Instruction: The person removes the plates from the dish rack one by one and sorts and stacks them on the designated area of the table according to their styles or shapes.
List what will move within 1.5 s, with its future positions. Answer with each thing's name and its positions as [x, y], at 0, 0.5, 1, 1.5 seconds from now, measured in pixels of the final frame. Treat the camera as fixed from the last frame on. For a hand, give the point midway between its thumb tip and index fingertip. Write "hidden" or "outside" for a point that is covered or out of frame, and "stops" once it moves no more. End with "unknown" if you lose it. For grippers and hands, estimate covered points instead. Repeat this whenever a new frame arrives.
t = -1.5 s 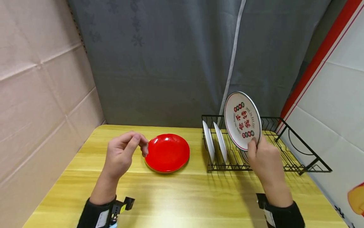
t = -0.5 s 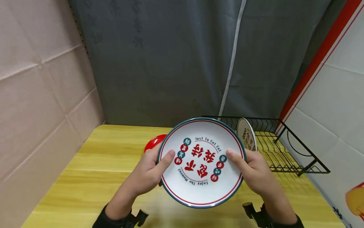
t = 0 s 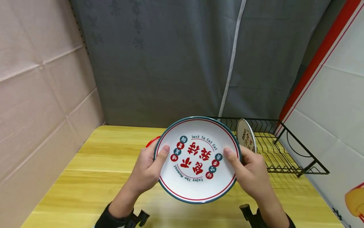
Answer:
white plate with red Chinese characters: [197, 159] [192, 152] stops
left hand: [175, 147] [167, 143] stops

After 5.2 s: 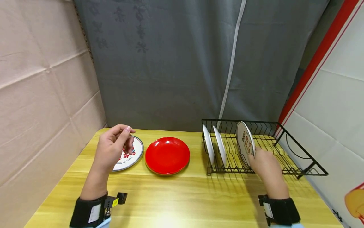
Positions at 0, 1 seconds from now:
white plate with red Chinese characters: [246, 144] [252, 130]
right hand: [255, 154] [268, 140]

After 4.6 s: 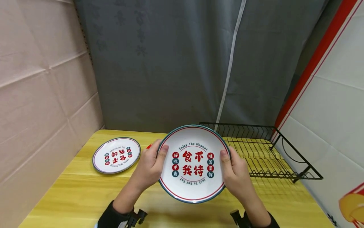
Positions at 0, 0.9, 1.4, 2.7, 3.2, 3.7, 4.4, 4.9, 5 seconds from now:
white plate with red Chinese characters: [193, 163] [194, 164] [194, 164] [192, 165] [145, 130] [113, 137] [113, 151] stops
left hand: [172, 148] [171, 148] [171, 147] [170, 145] [120, 129] [87, 138] [90, 152] [96, 154] [97, 156]
right hand: [220, 152] [220, 150] [219, 150] [217, 153] [234, 144] [240, 142] [236, 144] [234, 145] [233, 145]

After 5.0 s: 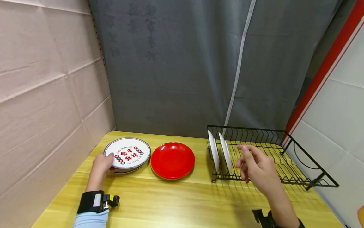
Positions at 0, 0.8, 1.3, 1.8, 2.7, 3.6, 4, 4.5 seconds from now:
white plate with teal lettered rim: [225, 153] [225, 153] [225, 153] [225, 153] [225, 153] [227, 146] [233, 140] [226, 136]
left hand: [108, 157] [108, 168] [119, 143] [155, 143] [157, 144] [160, 147] [161, 147] [169, 147]
right hand: [242, 149] [239, 150] [239, 150] [241, 150] [236, 150] [234, 163] [246, 152] [245, 148]

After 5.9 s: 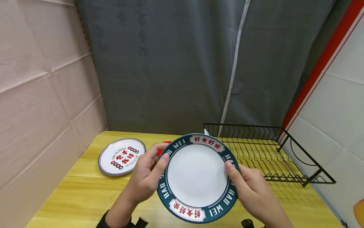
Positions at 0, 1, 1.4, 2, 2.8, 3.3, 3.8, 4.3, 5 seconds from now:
white plate with teal lettered rim: [198, 177] [198, 180] [197, 179] [159, 148] [115, 154] [116, 156] [118, 156] [122, 156] [113, 146]
left hand: [171, 154] [178, 155] [177, 152] [136, 133] [92, 147] [95, 149] [95, 159] [98, 162] [109, 134]
right hand: [224, 169] [227, 163] [226, 163] [232, 159] [232, 160] [232, 160] [229, 161] stops

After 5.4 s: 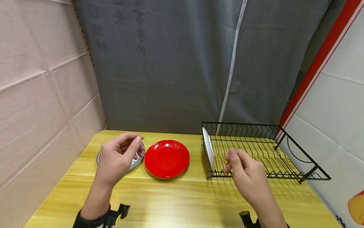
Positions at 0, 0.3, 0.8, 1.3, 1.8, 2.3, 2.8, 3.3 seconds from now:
white plate with teal lettered rim: [208, 148] [208, 148] [208, 148] [206, 140] [207, 139] [207, 139] [210, 138] [220, 125]
left hand: [141, 141] [149, 146] [148, 146] [149, 147] [150, 147] [149, 147] stops
right hand: [229, 157] [230, 156] [217, 153] [210, 155] [211, 156] [211, 156] [214, 153] [233, 134]

